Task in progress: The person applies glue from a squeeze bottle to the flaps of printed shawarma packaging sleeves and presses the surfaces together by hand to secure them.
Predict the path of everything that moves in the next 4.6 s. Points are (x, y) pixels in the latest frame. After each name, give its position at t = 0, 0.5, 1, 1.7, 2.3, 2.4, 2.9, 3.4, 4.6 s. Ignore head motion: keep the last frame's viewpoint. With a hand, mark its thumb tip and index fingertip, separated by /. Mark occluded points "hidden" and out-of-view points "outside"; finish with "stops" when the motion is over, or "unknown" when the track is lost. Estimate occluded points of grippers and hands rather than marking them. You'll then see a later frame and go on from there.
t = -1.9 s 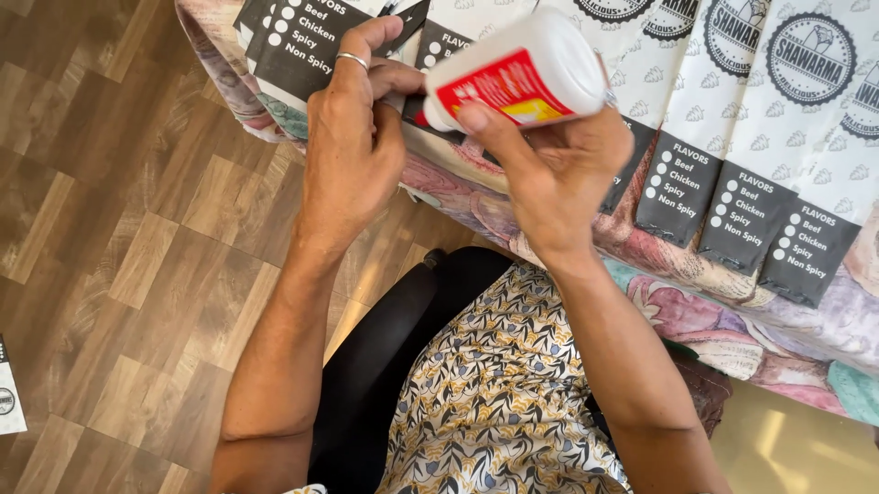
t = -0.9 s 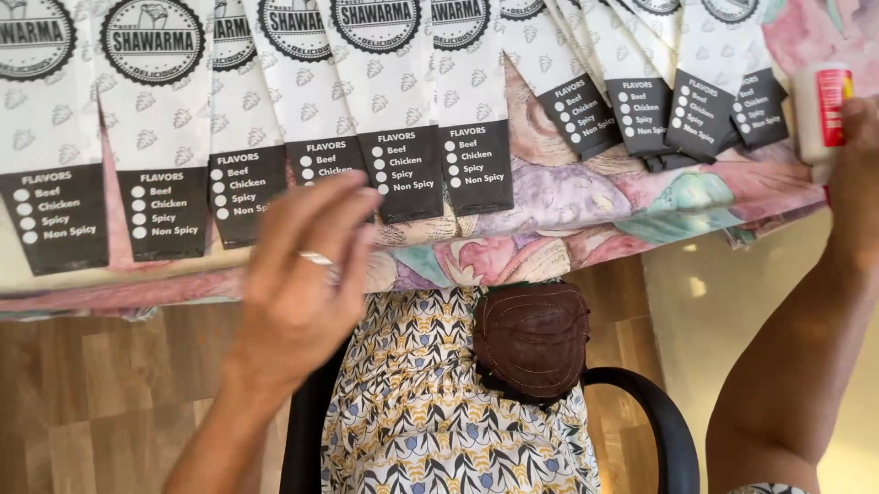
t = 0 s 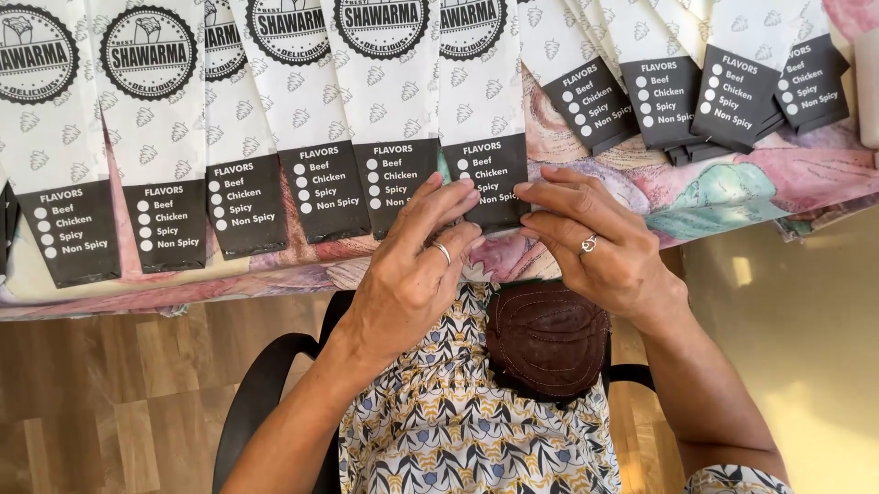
printed shawarma sleeve: (482, 99) (480, 99) (477, 101) (479, 97) (588, 60) stops
printed shawarma sleeve: (389, 102) (389, 102) (389, 102) (389, 102) (452, 93) (453, 97) (453, 104) (450, 108) (434, 106)
left hand: (477, 245)/(476, 228) (472, 216)/(462, 215) (493, 210)/(469, 190) (433, 236)/(460, 207) (470, 241)/(458, 185) (447, 238)/(447, 198) (442, 238)/(449, 228) (446, 222)/(435, 214) (429, 227)/(425, 203)
right hand: (526, 229)/(525, 222) (519, 205)/(537, 200) (517, 200)/(526, 189) (511, 215)/(487, 186) (538, 203)/(528, 178) (481, 239)/(483, 209) (500, 229)/(499, 221) (488, 206)/(498, 190) (458, 226)/(448, 200)

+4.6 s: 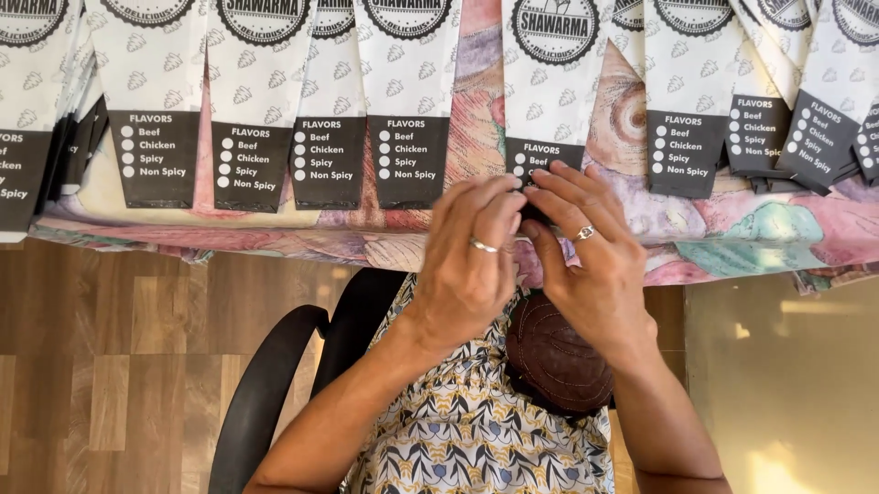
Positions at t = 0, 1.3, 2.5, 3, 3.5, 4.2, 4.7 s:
printed shawarma sleeve: (549, 100) (699, 72) stops
printed shawarma sleeve: (408, 82) (523, 105) (519, 105) (509, 102) (497, 98) (584, 86) (584, 86)
printed shawarma sleeve: (332, 85) (332, 85) (332, 85) (332, 85) (332, 85) (489, 87) (495, 104)
left hand: (503, 218)/(511, 192) (497, 229)/(502, 221) (497, 202)/(490, 175) (496, 201)/(479, 172) (462, 202)/(460, 179) (555, 239)/(533, 149) (479, 234)/(476, 204)
right hand: (532, 221)/(532, 193) (546, 231)/(549, 224) (538, 206)/(554, 195) (516, 205)/(549, 187) (553, 205)/(533, 190) (617, 175)/(613, 160) (511, 233)/(514, 217)

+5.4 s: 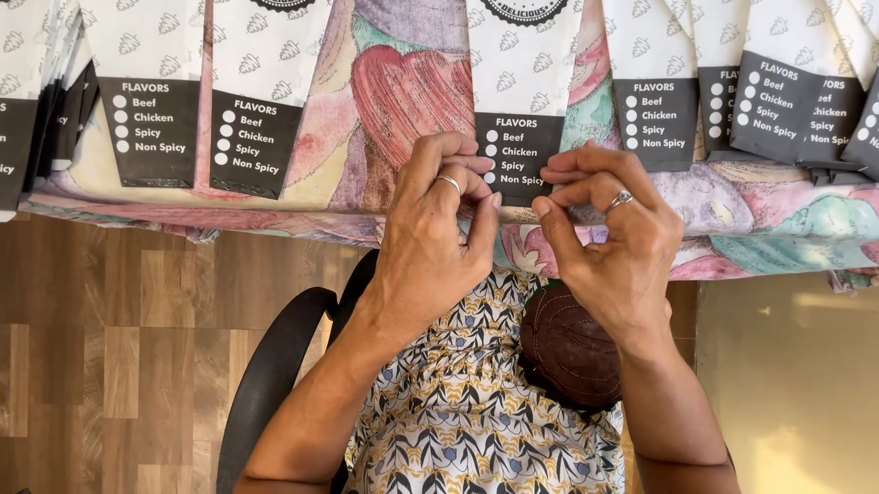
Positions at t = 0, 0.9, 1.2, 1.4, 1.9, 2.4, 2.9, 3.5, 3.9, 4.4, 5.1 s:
printed shawarma sleeve: (522, 80) (516, 76) (510, 73) (510, 74) (570, 54) (630, 49) stops
printed shawarma sleeve: (264, 67) (264, 67) (264, 67) (264, 67) (338, 50) (512, 71) (511, 84) (512, 84) (502, 83) (476, 84) (509, 71)
printed shawarma sleeve: (148, 52) (148, 52) (148, 52) (148, 52) (148, 52) (148, 52) (148, 52) (148, 52) (148, 52) (148, 52) (226, 40)
left hand: (487, 191)/(480, 199) (474, 182)/(465, 138) (467, 189)/(465, 141) (456, 203)/(475, 143) (438, 159)/(380, 99) (494, 223)/(494, 149) (488, 219)/(476, 212) (481, 196)/(467, 179) (471, 194)/(474, 161) (453, 181)/(451, 148) (356, 131)/(279, 79)
right hand: (542, 192)/(552, 205) (543, 181)/(542, 170) (514, 193)/(540, 170) (536, 195)/(538, 172) (594, 189)/(581, 149) (557, 194)/(558, 172) (526, 223)/(538, 211) (532, 192)/(548, 188) (518, 190)/(532, 172) (508, 184)/(522, 169) (547, 191)/(534, 160)

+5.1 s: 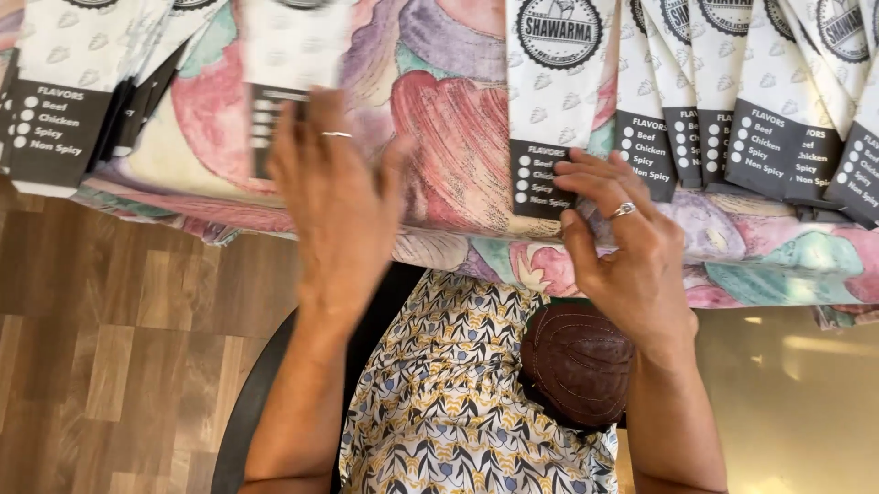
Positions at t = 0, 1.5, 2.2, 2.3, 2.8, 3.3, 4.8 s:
printed shawarma sleeve: (551, 102) (675, 77) (675, 77) (675, 77) (675, 77) (675, 77) hidden
printed shawarma sleeve: (293, 58) (550, 107) (540, 102) (543, 99) (550, 92) (542, 87) (739, 42)
left hand: (400, 145)/(338, 94) (518, 209)/(507, 213) (493, 206)/(505, 156) (544, 199)/(502, 151) (522, 194)/(503, 155) (482, 209)/(511, 175) (517, 177)/(517, 150)
right hand: (570, 211)/(561, 181) (564, 213)/(567, 221) (546, 209)/(553, 186) (548, 208)/(553, 188) (554, 208)/(563, 189) (573, 210)/(563, 180) (532, 227)/(540, 201)

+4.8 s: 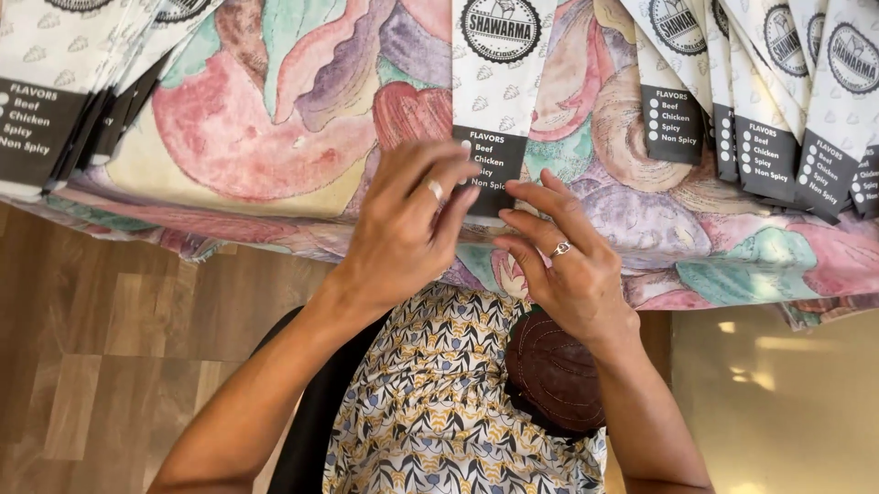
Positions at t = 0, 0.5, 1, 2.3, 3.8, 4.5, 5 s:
printed shawarma sleeve: (496, 91) (503, 103) (501, 108) (493, 86) (570, 90) (570, 90) (561, 82)
round brown cloth pad: (558, 370) (558, 370) (558, 370) (558, 370) (560, 386) (541, 375) (541, 375)
left hand: (481, 190)/(479, 164) (487, 236)/(480, 220) (481, 220)/(482, 196) (463, 219)/(467, 182) (541, 360)/(544, 350) (55, 177)/(50, 74) (456, 160)/(442, 118)
right hand: (497, 238)/(503, 212) (512, 238)/(520, 228) (514, 223)/(530, 209) (528, 208)/(521, 185) (577, 376)/(586, 372) (653, 328)/(662, 321) (542, 210)/(545, 190)

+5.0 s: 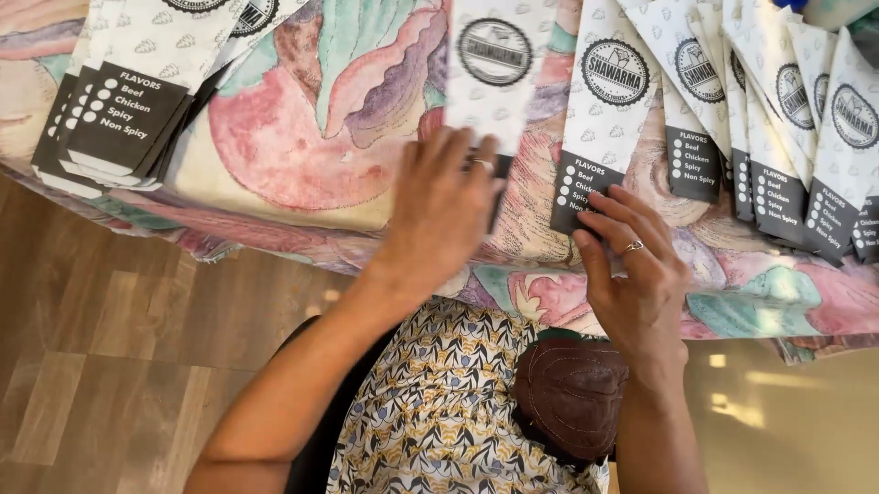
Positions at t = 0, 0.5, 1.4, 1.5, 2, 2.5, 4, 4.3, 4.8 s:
printed shawarma sleeve: (603, 117) (620, 128) stops
printed shawarma sleeve: (488, 107) (531, 110) (526, 124) (522, 121) (522, 111) (535, 115) stops
printed shawarma sleeve: hidden hidden hidden hidden (303, 79) (460, 101) (457, 103) (462, 103) (462, 109)
printed shawarma sleeve: hidden hidden hidden hidden hidden hidden (223, 81) (390, 97) (387, 99)
left hand: (497, 182)/(489, 141) (506, 251)/(508, 219) (491, 234)/(505, 224) (462, 221)/(484, 203) (318, 186)/(341, 110) (429, 196)/(473, 144) (301, 152)/(250, 92) (386, 181)/(410, 118) (376, 226)/(367, 204)
right hand: (580, 235)/(584, 216) (519, 259)/(533, 229) (537, 245)/(545, 239) (535, 244)/(540, 234) (535, 238)/(517, 218) (554, 235)/(533, 218) (474, 225)/(458, 209) (477, 223)/(464, 208) (405, 239)/(411, 217)

